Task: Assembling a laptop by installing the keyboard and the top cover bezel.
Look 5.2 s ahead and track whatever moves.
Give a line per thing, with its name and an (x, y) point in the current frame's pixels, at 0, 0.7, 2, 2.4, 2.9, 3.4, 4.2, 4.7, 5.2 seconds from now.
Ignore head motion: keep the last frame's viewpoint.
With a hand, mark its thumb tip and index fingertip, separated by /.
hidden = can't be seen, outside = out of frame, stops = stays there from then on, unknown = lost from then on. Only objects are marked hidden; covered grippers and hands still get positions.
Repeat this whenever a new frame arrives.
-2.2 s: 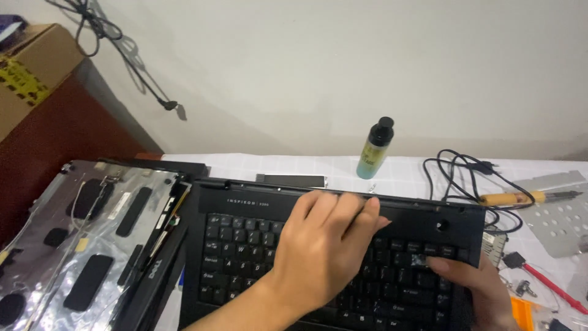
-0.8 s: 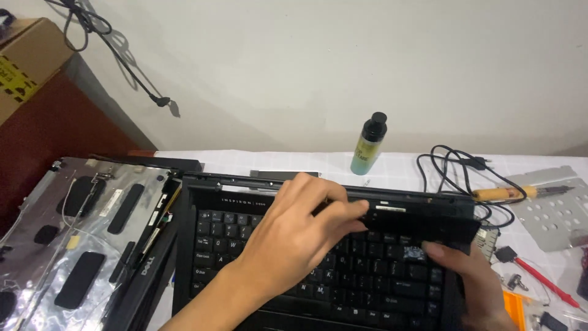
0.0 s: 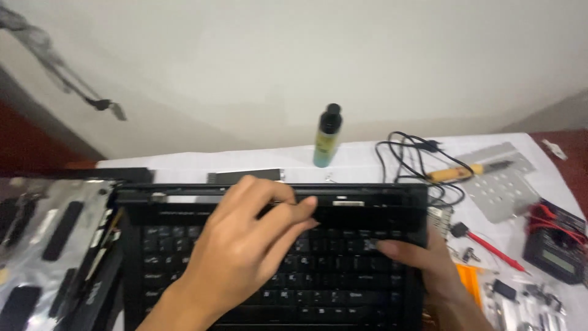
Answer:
black laptop base with keyboard: (274, 285) (272, 284) (273, 282) (271, 283) (269, 293) (270, 295) (260, 306) (262, 306) (253, 307)
black Inspiron top cover bezel strip: (274, 217) (274, 213) (277, 218) (271, 245) (272, 277) (274, 278) (269, 260) (270, 264) (263, 269)
left hand: (312, 216)/(308, 208) (312, 215)/(301, 211) (307, 205)/(303, 193) (311, 274)/(307, 237) (303, 268)/(306, 279) (304, 268)/(306, 276) (298, 247)/(315, 250) (302, 265)/(315, 248) (301, 264)/(314, 261)
right hand: (382, 246)/(382, 216) (373, 248)/(373, 214) (374, 241)/(377, 215) (377, 248)/(383, 212) (379, 253)/(391, 217) (384, 255)/(397, 218) (382, 290)/(395, 228) (388, 297)/(384, 231) (388, 304)/(403, 236)

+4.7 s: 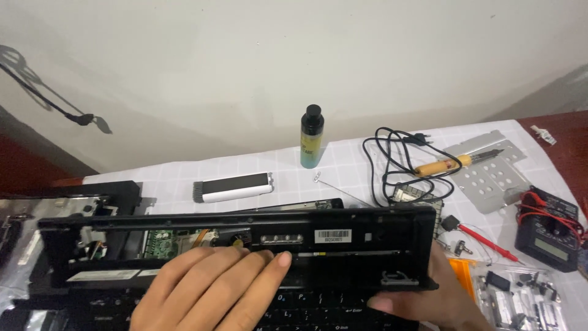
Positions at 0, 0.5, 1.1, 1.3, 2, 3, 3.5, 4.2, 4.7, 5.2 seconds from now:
black laptop base with keyboard: (243, 314) (240, 314) (254, 300) (263, 296) (248, 304) (235, 302) stops
black Inspiron top cover bezel strip: (239, 274) (234, 279) (242, 271) (234, 265) (233, 233) (231, 216) (233, 220) (230, 217) stops
left hand: (272, 273)/(286, 254) (275, 271)/(287, 266) (259, 277)/(277, 266) (247, 293)/(272, 261) (280, 258)/(254, 217) (270, 234)/(250, 215) (271, 241)/(253, 215) (268, 241)/(261, 214) (265, 231)/(264, 229) (265, 227)/(263, 230)
right hand: (371, 296)/(368, 229) (377, 301)/(390, 231) (371, 278)/(379, 219) (370, 272)/(375, 221) (357, 260)/(358, 215) (359, 220)/(354, 234) (335, 241)/(340, 232) (336, 240)/(341, 235) (335, 241)/(345, 242) (335, 241)/(345, 243)

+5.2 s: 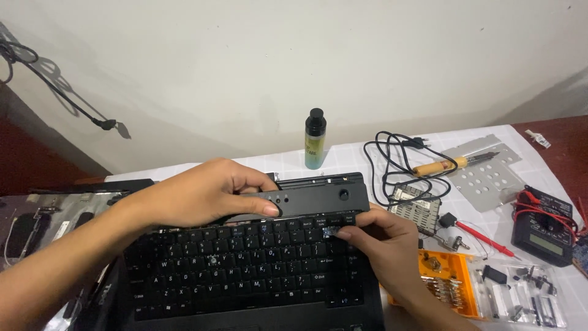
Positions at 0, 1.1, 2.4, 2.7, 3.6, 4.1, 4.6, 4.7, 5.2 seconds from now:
black Inspiron top cover bezel strip: (244, 204) (244, 209) (255, 207) (258, 207) (264, 209) (274, 201) (273, 200) (279, 202) (265, 207)
left hand: (276, 212)/(273, 217) (277, 222)/(272, 209) (259, 210)/(264, 214) (258, 211)/(273, 205) (262, 215)/(258, 218) (164, 171)/(176, 159) (129, 218)/(135, 200) (131, 218)/(135, 202) (123, 216)/(123, 203)
right hand: (339, 231)/(349, 232) (341, 230)/(344, 225) (350, 224)/(355, 223) (355, 223)/(360, 217) (362, 211)/(370, 224) (365, 205)/(371, 231) (383, 203)/(386, 220) (389, 204)/(392, 217) (389, 213)/(398, 177)

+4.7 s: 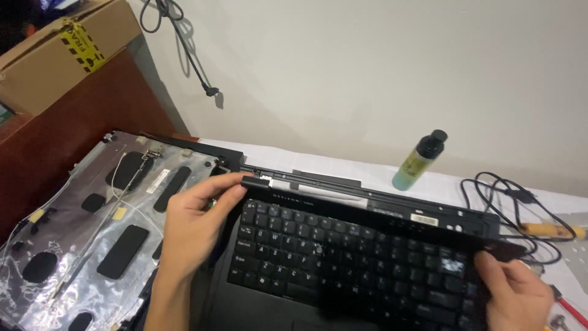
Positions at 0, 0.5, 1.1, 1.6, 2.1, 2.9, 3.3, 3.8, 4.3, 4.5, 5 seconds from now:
black laptop base with keyboard: (347, 287) (347, 287) (347, 287) (347, 287) (343, 278) (347, 277) stops
black Inspiron top cover bezel strip: (372, 217) (360, 219) (362, 221) (362, 216) (350, 214) (354, 213) (358, 211) (361, 213) (358, 215) stops
left hand: (242, 190)/(247, 176) (233, 186)/(235, 174) (243, 191)/(244, 183) (244, 190)/(245, 182) (242, 191)/(242, 176) (249, 192)/(252, 170) (251, 192)/(252, 162) (240, 185)/(251, 168) (236, 179)/(250, 180) (242, 180)/(255, 176) (246, 187)/(249, 175)
right hand: (482, 257)/(480, 271) (487, 267)/(507, 232) (495, 258)/(500, 249) (497, 252)/(499, 244) (484, 253)/(489, 249) (484, 248)/(489, 241) (489, 246)/(494, 228) (498, 251)/(508, 233) (488, 250)/(501, 227) (484, 250)/(491, 231) (498, 248)/(490, 230)

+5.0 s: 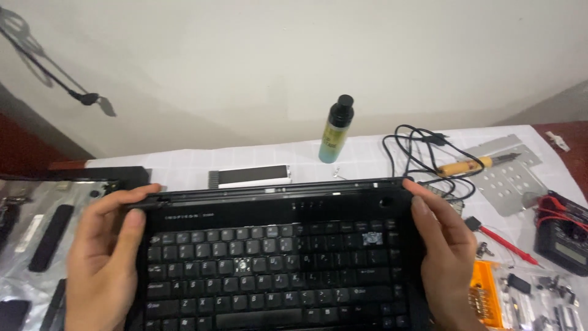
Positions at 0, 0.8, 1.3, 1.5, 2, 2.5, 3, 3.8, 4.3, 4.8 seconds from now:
black laptop base with keyboard: (276, 285) (273, 283) (274, 291) (276, 287) (273, 289) (279, 282) (280, 276) (297, 286) (283, 284) (278, 281)
black Inspiron top cover bezel strip: (276, 210) (269, 214) (273, 210) (276, 207) (277, 211) (284, 210) (288, 209) (306, 222) (293, 213) (286, 209)
left hand: (138, 214)/(138, 199) (127, 216)/(131, 208) (124, 204)/(138, 201) (125, 203)/(142, 200) (128, 212)/(123, 205) (127, 191)/(141, 199) (137, 189)/(146, 189) (103, 194)/(115, 199) (124, 188)/(117, 180) (93, 181)/(115, 186)
right hand: (417, 203)/(409, 186) (411, 197)/(410, 200) (406, 191)/(411, 166) (404, 186)/(405, 169) (401, 177)/(394, 174) (413, 188)/(408, 175) (419, 195)/(412, 182) (457, 208)/(445, 191) (436, 198)/(425, 185) (423, 196)/(415, 179)

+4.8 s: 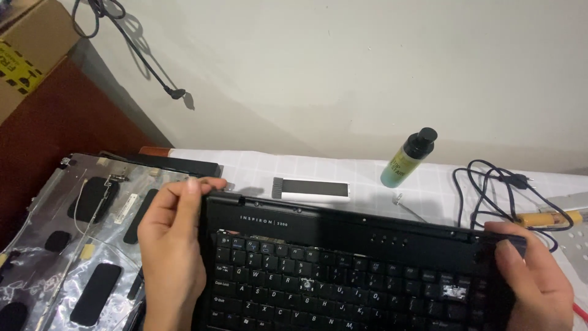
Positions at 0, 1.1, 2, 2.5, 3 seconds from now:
black laptop base with keyboard: (342, 307) (342, 307) (325, 318) outside outside
black Inspiron top cover bezel strip: (353, 235) (355, 235) (341, 267) outside outside
left hand: (194, 183)/(209, 189) (221, 203)/(229, 202) (342, 278)/(342, 246) outside outside
right hand: (499, 247)/(491, 225) (515, 239)/(483, 221) (581, 272)/(530, 239) outside/(558, 281) outside/(575, 303)

